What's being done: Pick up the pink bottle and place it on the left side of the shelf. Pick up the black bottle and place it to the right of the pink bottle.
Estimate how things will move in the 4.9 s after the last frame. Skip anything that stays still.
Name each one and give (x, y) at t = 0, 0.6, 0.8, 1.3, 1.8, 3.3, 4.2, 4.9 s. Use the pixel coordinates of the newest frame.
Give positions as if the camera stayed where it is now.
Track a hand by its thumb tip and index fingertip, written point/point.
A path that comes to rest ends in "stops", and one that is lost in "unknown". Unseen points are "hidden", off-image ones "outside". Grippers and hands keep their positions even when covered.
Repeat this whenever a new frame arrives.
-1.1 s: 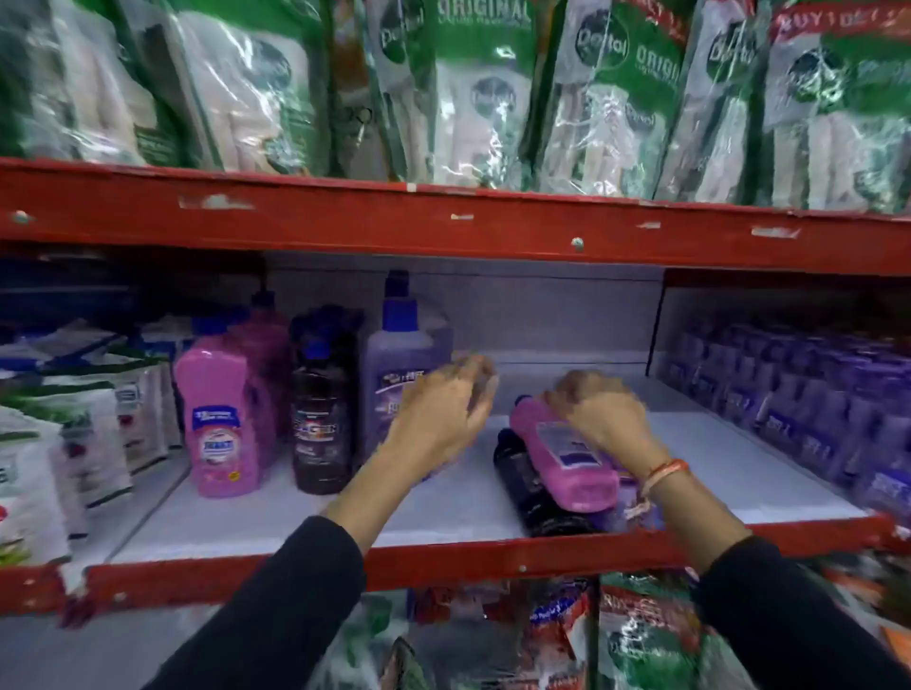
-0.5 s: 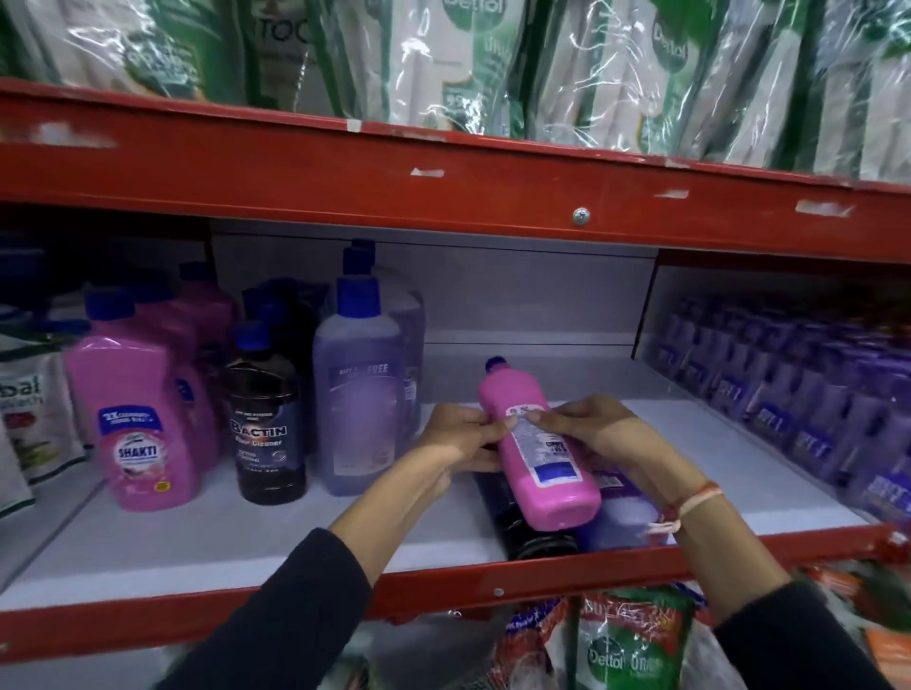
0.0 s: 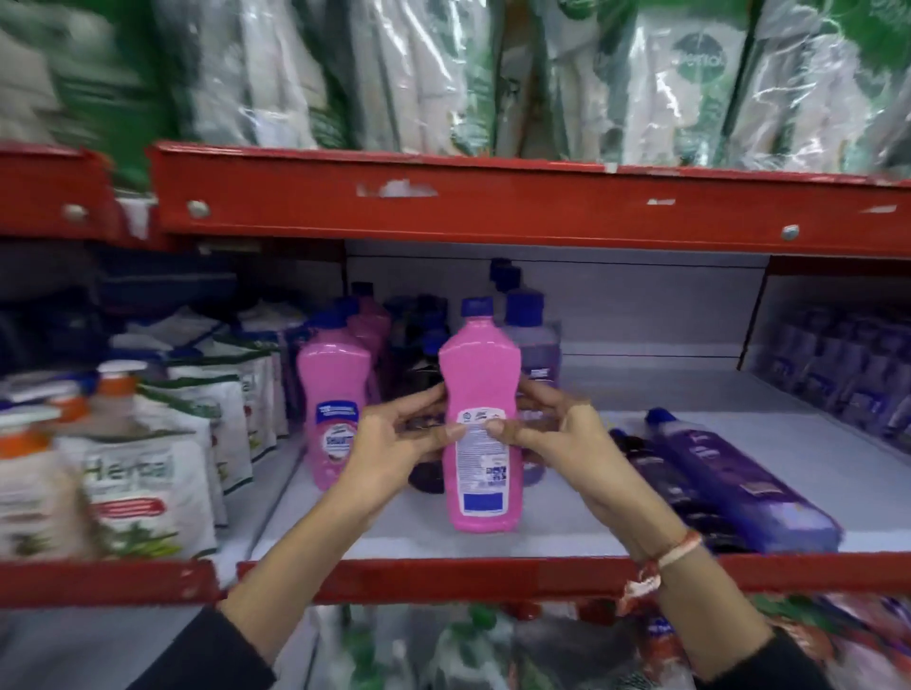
pink Shakti bottle: (481, 423) (356, 438) (350, 444) (326, 436) stops
black Bactin bottle: (676, 494) (676, 494) (676, 494) (676, 494) (676, 494) (454, 452) (435, 450) (432, 449)
left hand: (461, 433)/(451, 378) (326, 443)/(330, 424) (330, 457)/(326, 443) (329, 467)/(308, 407) (447, 443)/(448, 424) (448, 478)/(429, 431) (420, 487)/(389, 416) (626, 460)/(617, 436)
right hand: (490, 429)/(493, 390) (371, 454)/(392, 424) (340, 496)/(356, 437) (344, 487)/(346, 418) (538, 451)/(532, 432) (472, 465)/(486, 416) (439, 501)/(455, 424) (693, 452)/(683, 436)

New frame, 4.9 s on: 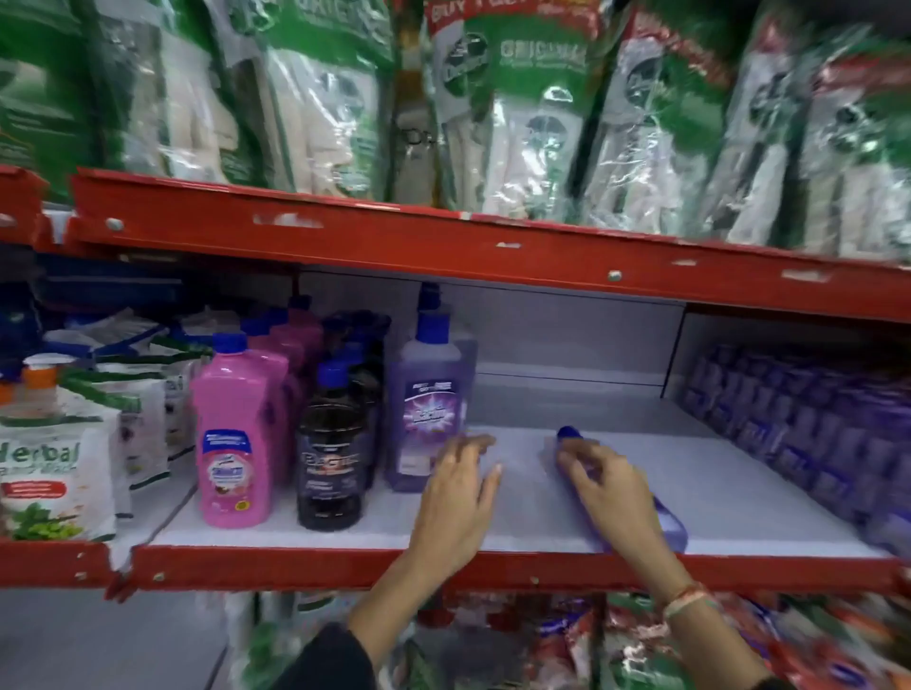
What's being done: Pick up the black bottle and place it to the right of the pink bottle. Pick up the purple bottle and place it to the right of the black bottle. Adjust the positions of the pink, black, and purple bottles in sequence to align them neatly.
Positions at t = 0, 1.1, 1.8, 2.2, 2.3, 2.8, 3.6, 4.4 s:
pink Shakti bottle: (233, 434) (233, 434) (233, 434) (233, 434) (233, 434) (233, 434) (212, 447) (212, 450)
purple Bactin bottle: (626, 498) (457, 440) (457, 442) (448, 428) stops
left hand: (499, 463)/(498, 443) (467, 491)/(431, 439) (467, 504)/(441, 444) (449, 487)/(402, 435) (445, 490)/(403, 434) (343, 485)/(331, 446) (73, 469)/(147, 408) (298, 457)/(282, 412)
right hand: (565, 460)/(561, 447) (481, 457)/(497, 414) (452, 529)/(454, 459) (463, 488)/(483, 420) (462, 488)/(483, 420) (431, 479)/(484, 419) unknown

